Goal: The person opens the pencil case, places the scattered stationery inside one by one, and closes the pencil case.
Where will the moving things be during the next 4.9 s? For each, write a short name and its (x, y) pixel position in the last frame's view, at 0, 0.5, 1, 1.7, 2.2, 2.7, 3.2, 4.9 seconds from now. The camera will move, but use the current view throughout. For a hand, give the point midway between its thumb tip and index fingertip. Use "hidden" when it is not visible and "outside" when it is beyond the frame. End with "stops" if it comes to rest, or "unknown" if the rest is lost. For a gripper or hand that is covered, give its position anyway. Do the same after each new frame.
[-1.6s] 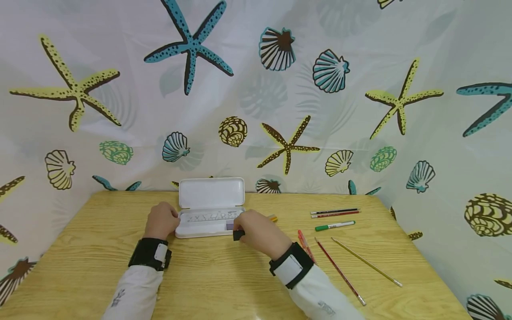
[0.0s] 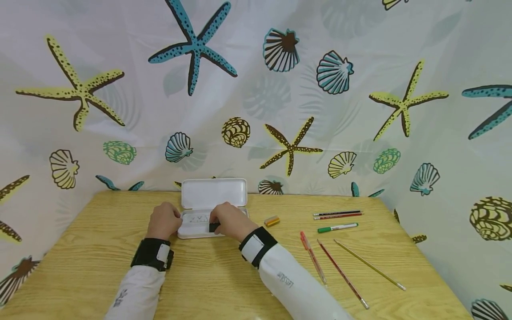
right hand: (217, 226) (218, 223) (218, 222) (227, 214) (246, 205) (260, 207) (266, 215) (267, 218)

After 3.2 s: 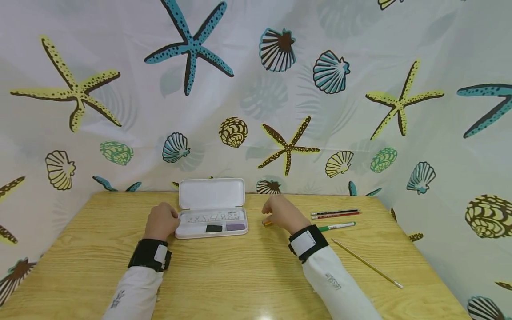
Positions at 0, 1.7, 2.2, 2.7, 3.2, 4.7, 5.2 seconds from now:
orange eraser: (268, 221) (266, 222) (266, 222) (267, 222) (262, 221) (204, 225) (194, 228)
right hand: (264, 215) (265, 218) (267, 219) (268, 219) (262, 217) (206, 222) (198, 223)

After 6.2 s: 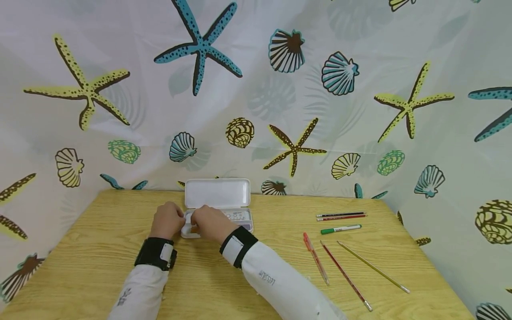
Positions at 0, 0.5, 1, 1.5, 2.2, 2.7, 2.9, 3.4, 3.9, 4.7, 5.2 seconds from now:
right hand: (198, 226) (201, 225) (214, 218) (242, 211) (284, 216) (304, 230) (309, 236) (312, 243) stops

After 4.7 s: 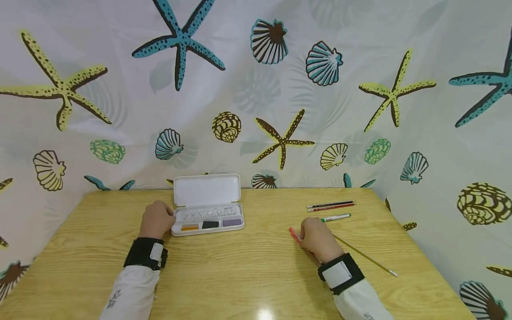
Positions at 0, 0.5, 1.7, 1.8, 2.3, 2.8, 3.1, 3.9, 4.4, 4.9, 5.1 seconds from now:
clear pen with red cap: (305, 246) (304, 245) (259, 206) (254, 204) (229, 198) (208, 204) (202, 209) (200, 216) stops
right hand: (302, 239) (303, 236) (265, 203) (259, 201) (234, 196) (213, 202) (207, 207) (205, 214) stops

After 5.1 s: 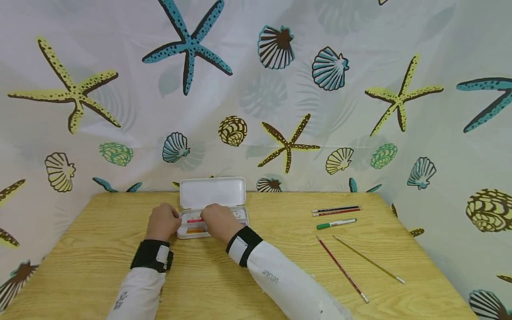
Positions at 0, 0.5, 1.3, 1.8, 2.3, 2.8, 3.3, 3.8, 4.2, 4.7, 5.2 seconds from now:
red pencil with white eraser tip: (342, 268) (342, 268) (342, 268) (342, 268) (342, 268) (342, 268) (342, 268) (342, 268) (339, 263) (335, 258) (332, 253)
right hand: (211, 219) (214, 216) (220, 216) (239, 216) (265, 214) (297, 217) (317, 234) (326, 246) (327, 248) (328, 246) (326, 244)

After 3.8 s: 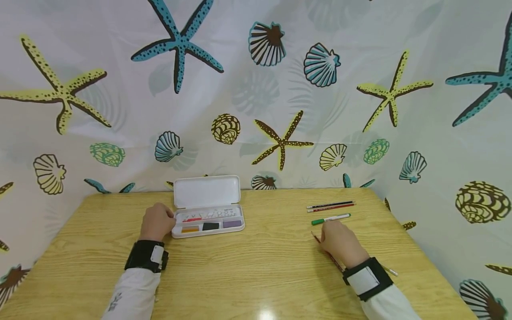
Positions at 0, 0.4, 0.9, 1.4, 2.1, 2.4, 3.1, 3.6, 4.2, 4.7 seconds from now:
red pencil with white eraser tip: (334, 260) (332, 258) (328, 253) (325, 249) (321, 244) (319, 242) (300, 224) (276, 213) (236, 204) (210, 207)
right hand: (320, 242) (322, 244) (322, 242) (321, 240) (314, 236) (311, 233) (292, 219) (267, 210) (230, 203) (209, 206)

